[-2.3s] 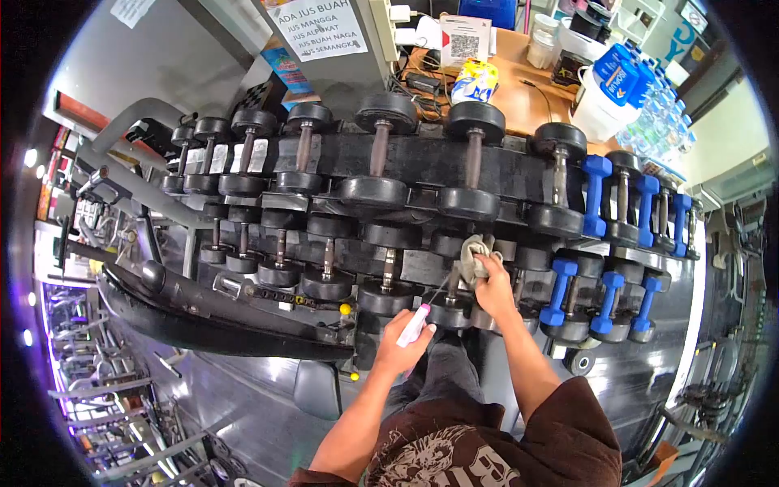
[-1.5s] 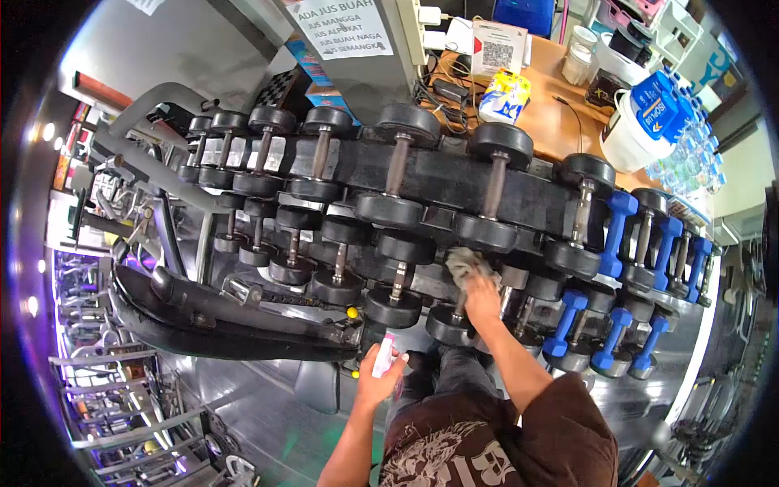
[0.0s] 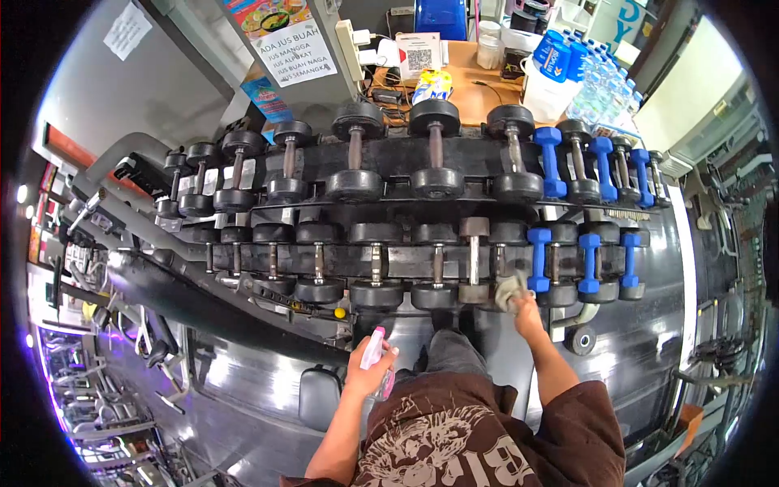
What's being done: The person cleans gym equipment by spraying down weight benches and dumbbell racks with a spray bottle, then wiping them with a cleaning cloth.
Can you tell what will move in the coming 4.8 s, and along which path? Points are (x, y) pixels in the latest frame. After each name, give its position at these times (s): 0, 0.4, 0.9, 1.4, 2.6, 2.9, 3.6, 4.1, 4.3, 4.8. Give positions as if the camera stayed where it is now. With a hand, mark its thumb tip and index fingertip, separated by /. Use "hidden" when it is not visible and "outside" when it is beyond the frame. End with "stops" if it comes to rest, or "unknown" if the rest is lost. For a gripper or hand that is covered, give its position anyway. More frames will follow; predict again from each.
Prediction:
spray bottle with white and pink nozzle: (376, 356) (359, 416) (400, 425) (435, 481) outside outside outside outside outside (484, 485)
beige cleaning cloth: (511, 291) (489, 316) (507, 419) (511, 452) outside outside (586, 477) (620, 416) (594, 412) (514, 396)
left hand: (396, 351)/(387, 350) (376, 412)/(369, 410) (418, 423)/(411, 420) (452, 477)/(445, 474) outside outside outside outside outside (482, 482)/(477, 482)
right hand: (521, 312)/(513, 299) (492, 342)/(484, 325) (513, 421)/(517, 414) (516, 457)/(521, 450) outside outside (586, 483)/(591, 473) (620, 421)/(625, 405) (598, 415)/(595, 402) (521, 397)/(513, 392)

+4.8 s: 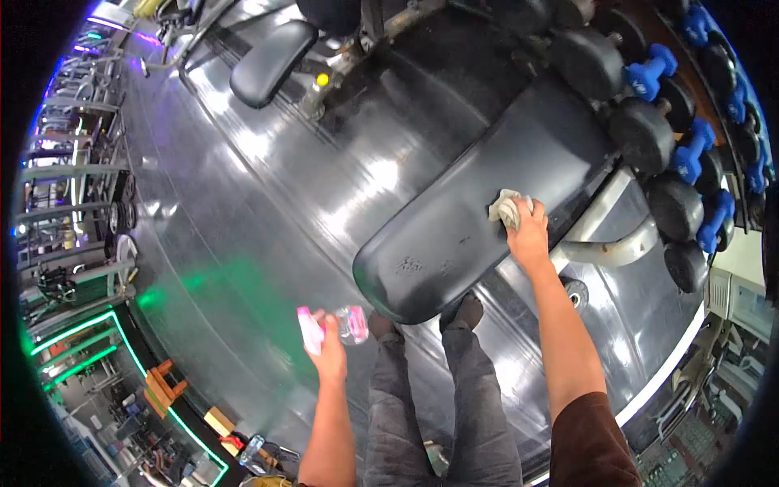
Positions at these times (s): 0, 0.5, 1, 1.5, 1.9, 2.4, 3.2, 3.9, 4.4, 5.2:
spray bottle with white and pink nozzle: (326, 329) (328, 263) (355, 246) (353, 246) (352, 247) (343, 251) (318, 254) (354, 241) stops
beige cleaning cloth: (508, 209) (441, 255) (408, 274) (383, 286) (390, 254) (382, 230) (354, 278) (457, 169) (438, 192) (455, 260)
left hand: (328, 317)/(323, 312) (338, 253)/(332, 259) (361, 238)/(352, 242) (360, 237)/(354, 241) (359, 239)/(353, 241) (352, 240)/(347, 243) (319, 245)/(326, 249) (362, 234)/(354, 241) stops
right hand: (513, 227)/(515, 199) (446, 272)/(441, 256) (420, 286)/(405, 273) (394, 303)/(381, 281) (386, 274)/(376, 256) (377, 245)/(383, 233) (362, 286)/(359, 281) (457, 185)/(457, 167) (440, 213)/(435, 195) (445, 275)/(449, 261)

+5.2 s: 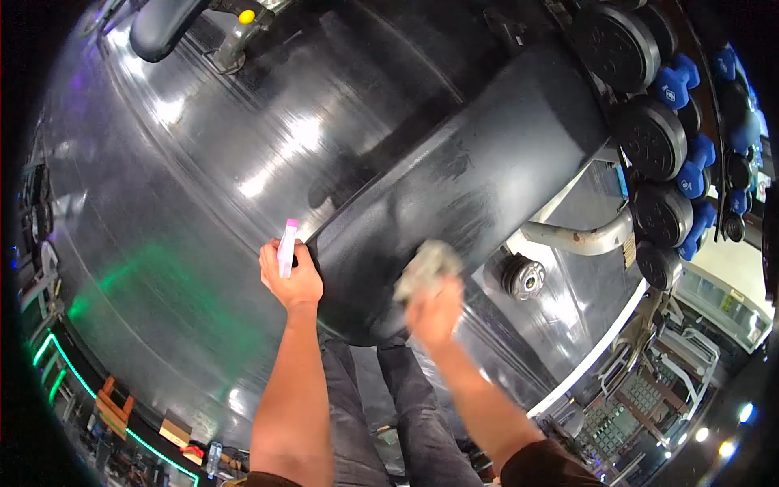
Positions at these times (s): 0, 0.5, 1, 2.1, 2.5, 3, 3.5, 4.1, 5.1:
beige cleaning cloth: (427, 270) (484, 238) (513, 228) (453, 295) (376, 296) (378, 296) (386, 263) (464, 227) (483, 300)
right hand: (414, 291)/(420, 273) (465, 260)/(479, 231) (506, 222)/(512, 221) (435, 312)/(447, 295) (344, 310)/(354, 305) (350, 315)/(355, 310) (372, 273)/(379, 254) (444, 243)/(454, 222) (472, 309)/(475, 296)

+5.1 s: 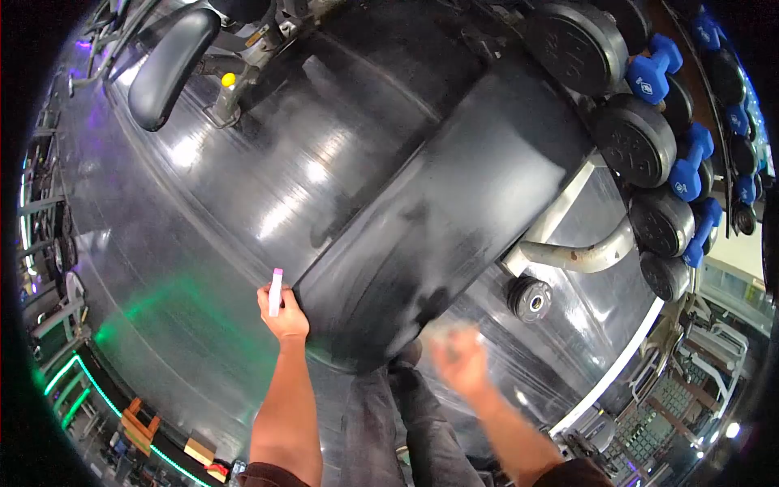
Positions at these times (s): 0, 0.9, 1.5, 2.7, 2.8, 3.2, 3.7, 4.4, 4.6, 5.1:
spray bottle with white and pink nozzle: (275, 293) (256, 249) (417, 225) (418, 235) (412, 240) (406, 234) (409, 236) (417, 257) (417, 248) (359, 258)
beige cleaning cloth: (446, 336) (479, 246) (479, 243) (479, 243) (480, 243) (555, 181) (554, 152) (512, 154) (450, 246) (437, 247)
left hand: (284, 289)/(279, 290) (264, 230)/(262, 219) (447, 221)/(435, 222) (444, 226)/(440, 223) (436, 234)/(434, 229) (427, 222)/(426, 221) (429, 222)/(423, 224) (427, 242)/(423, 233) (429, 236)/(425, 228) (379, 237)/(377, 237)
right hand: (436, 345)/(436, 333) (460, 256)/(476, 244) (461, 255)/(478, 244) (460, 255)/(476, 246) (460, 256)/(475, 245) (539, 200)/(548, 191) (554, 162)/(562, 150) (496, 167)/(506, 150) (437, 278)/(427, 256) (438, 277)/(432, 256)

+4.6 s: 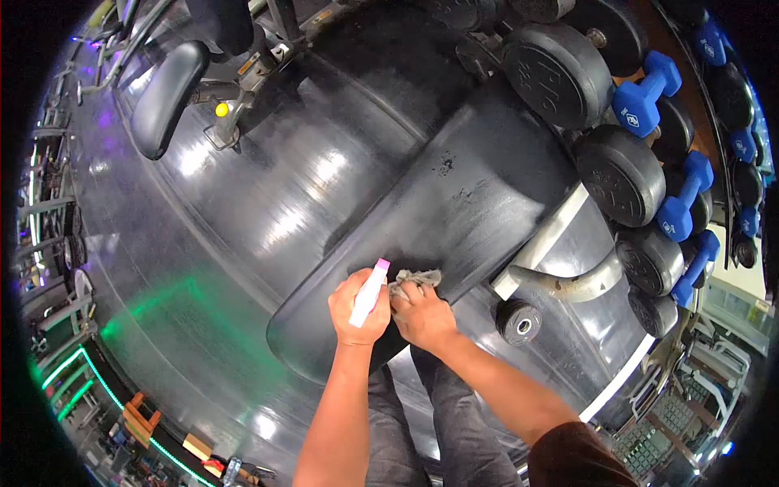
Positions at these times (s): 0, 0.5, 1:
spray bottle with white and pink nozzle: (369, 293) (320, 298) (296, 300)
beige cleaning cloth: (414, 284) (402, 284) (468, 186)
left hand: (381, 283)/(377, 276) (337, 281)/(337, 280) (314, 282)/(312, 281)
right hand: (400, 314)/(391, 293) (402, 311)/(396, 293) (457, 209)/(466, 198)

